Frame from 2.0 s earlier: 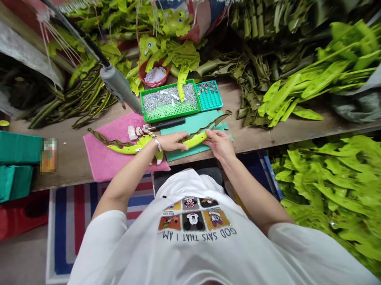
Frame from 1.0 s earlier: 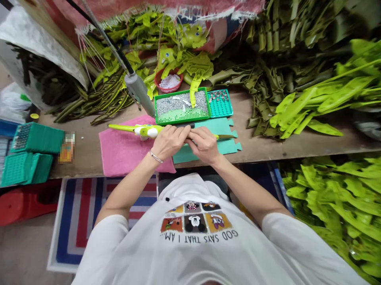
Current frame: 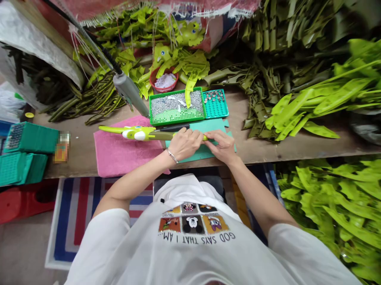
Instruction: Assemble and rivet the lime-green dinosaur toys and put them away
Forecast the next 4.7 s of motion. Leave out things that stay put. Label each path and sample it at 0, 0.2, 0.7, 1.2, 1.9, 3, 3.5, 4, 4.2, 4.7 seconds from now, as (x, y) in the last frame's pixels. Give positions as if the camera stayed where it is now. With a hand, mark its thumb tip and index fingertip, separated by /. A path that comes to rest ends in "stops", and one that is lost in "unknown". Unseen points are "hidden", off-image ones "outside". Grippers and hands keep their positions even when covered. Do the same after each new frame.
lime-green dinosaur toy bow: (146, 134) (146, 133) (151, 150) (177, 147) (182, 144) stops
handful of small silver screws: hidden hidden hidden hidden (194, 98) (171, 147) (173, 159) (173, 160) (171, 164) (170, 162)
left hand: (202, 140)/(198, 139) (188, 140)/(189, 126) (153, 158)/(148, 138) (156, 154)/(160, 143) (183, 119)/(184, 114) (165, 141)/(173, 134) (167, 153)/(175, 147) (163, 153)/(175, 147) (163, 156)/(174, 147) (158, 158)/(169, 149)
right hand: (204, 139)/(203, 137) (203, 141)/(203, 137) (194, 155)/(186, 145) (217, 143)/(206, 137) (198, 102)/(192, 99) (188, 135)/(189, 125) (193, 139)/(187, 131) (178, 155)/(170, 143) (174, 158)/(168, 147) (178, 148)/(174, 144)

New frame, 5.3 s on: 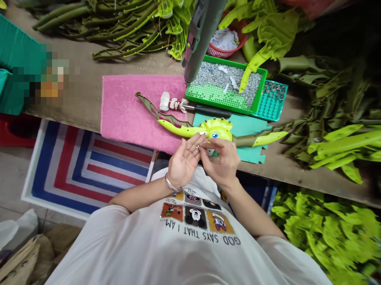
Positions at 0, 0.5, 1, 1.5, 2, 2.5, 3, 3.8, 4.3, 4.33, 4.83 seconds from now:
handful of small silver screws: (195, 148) (195, 150) (191, 154) (191, 155) (177, 146) (169, 145) (159, 136) (188, 141) (218, 146) (219, 147) hidden
left hand: (183, 140)/(200, 131) (184, 142)/(199, 135) (182, 145)/(196, 140) (180, 145)/(194, 137) (165, 140)/(177, 130) (157, 138)/(168, 126) (148, 131)/(159, 122) (183, 133)/(189, 120) (219, 137)/(228, 134) (218, 137)/(229, 134) (224, 93)/(222, 76)
right hand: (203, 147)/(207, 141) (214, 150)/(218, 146) (212, 154)/(212, 153) (200, 153)/(200, 151) (191, 131)/(192, 129) (173, 139)/(171, 137) (165, 123)/(164, 123) (194, 140)/(191, 136) (261, 140)/(268, 140) (260, 139)/(267, 140) (270, 133)/(275, 131)

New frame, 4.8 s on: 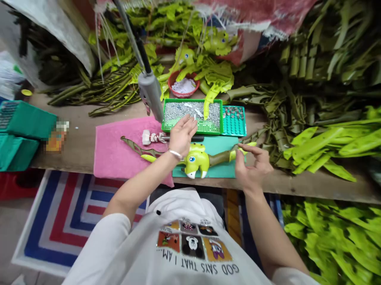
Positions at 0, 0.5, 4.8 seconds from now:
left hand: (191, 125)/(188, 113) (138, 164)/(128, 162) (167, 155)/(161, 155)
right hand: (238, 151)/(241, 148) (176, 128)/(183, 104) unknown

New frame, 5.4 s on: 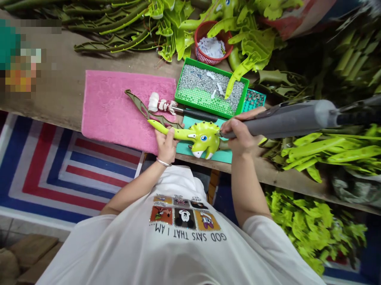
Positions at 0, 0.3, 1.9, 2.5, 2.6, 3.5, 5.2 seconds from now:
lime-green dinosaur toy bow: (205, 139) (204, 139) (196, 133) (183, 134) stops
grey hanging electric screwdriver: (283, 121) (269, 115) (352, 170) (297, 152) (288, 153) hidden (257, 143)
left hand: (174, 127)/(164, 123) (174, 126)/(166, 125) (190, 148)/(188, 139) (176, 148)/(176, 137) (176, 148)/(176, 137) (186, 151)/(185, 132) (194, 147)/(198, 119)
right hand: (233, 119)/(238, 120) (221, 123)/(227, 121) (285, 151)/(272, 150) (248, 140)/(253, 137) (241, 142)/(249, 140) unknown

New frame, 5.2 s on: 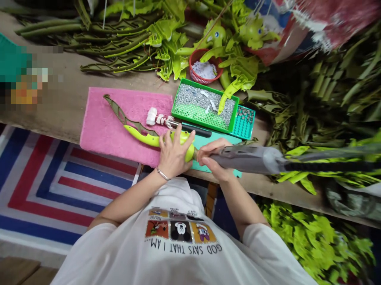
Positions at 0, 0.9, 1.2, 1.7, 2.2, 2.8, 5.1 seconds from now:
lime-green dinosaur toy bow: (180, 144) (167, 145) (166, 144) (165, 144) (162, 142) (158, 141) (158, 142)
grey hanging electric screwdriver: (247, 159) (273, 109) (281, 110) (261, 146) (264, 149) (282, 114) (290, 165)
left hand: (190, 159)/(194, 133) (195, 162)/(193, 140) (199, 161)/(192, 140) (200, 162)/(196, 140) (193, 162)/(195, 143) (196, 160)/(193, 138) (204, 165)/(204, 167)
right hand: (209, 157)/(213, 145) (241, 103)/(245, 104) (246, 104)/(250, 104) (218, 144)/(221, 142) (228, 142)/(233, 132) (248, 107)/(254, 107) (239, 153)/(234, 159)

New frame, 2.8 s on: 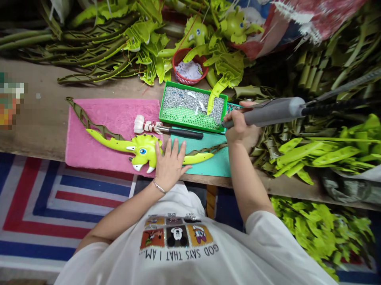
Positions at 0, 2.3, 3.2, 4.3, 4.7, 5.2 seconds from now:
grey hanging electric screwdriver: (269, 112) (281, 168) (304, 184) (257, 164) (245, 149) (256, 123)
left hand: (190, 164)/(185, 142) (198, 170)/(199, 171) (203, 166)/(200, 170) (197, 166)/(197, 171) (195, 167)/(197, 169) (174, 98)/(177, 91)
right hand: (235, 108)/(241, 106) (229, 158)/(225, 163) (241, 169)/(242, 167) (213, 157)/(217, 157) (208, 157)/(212, 151) (208, 131)/(216, 119)

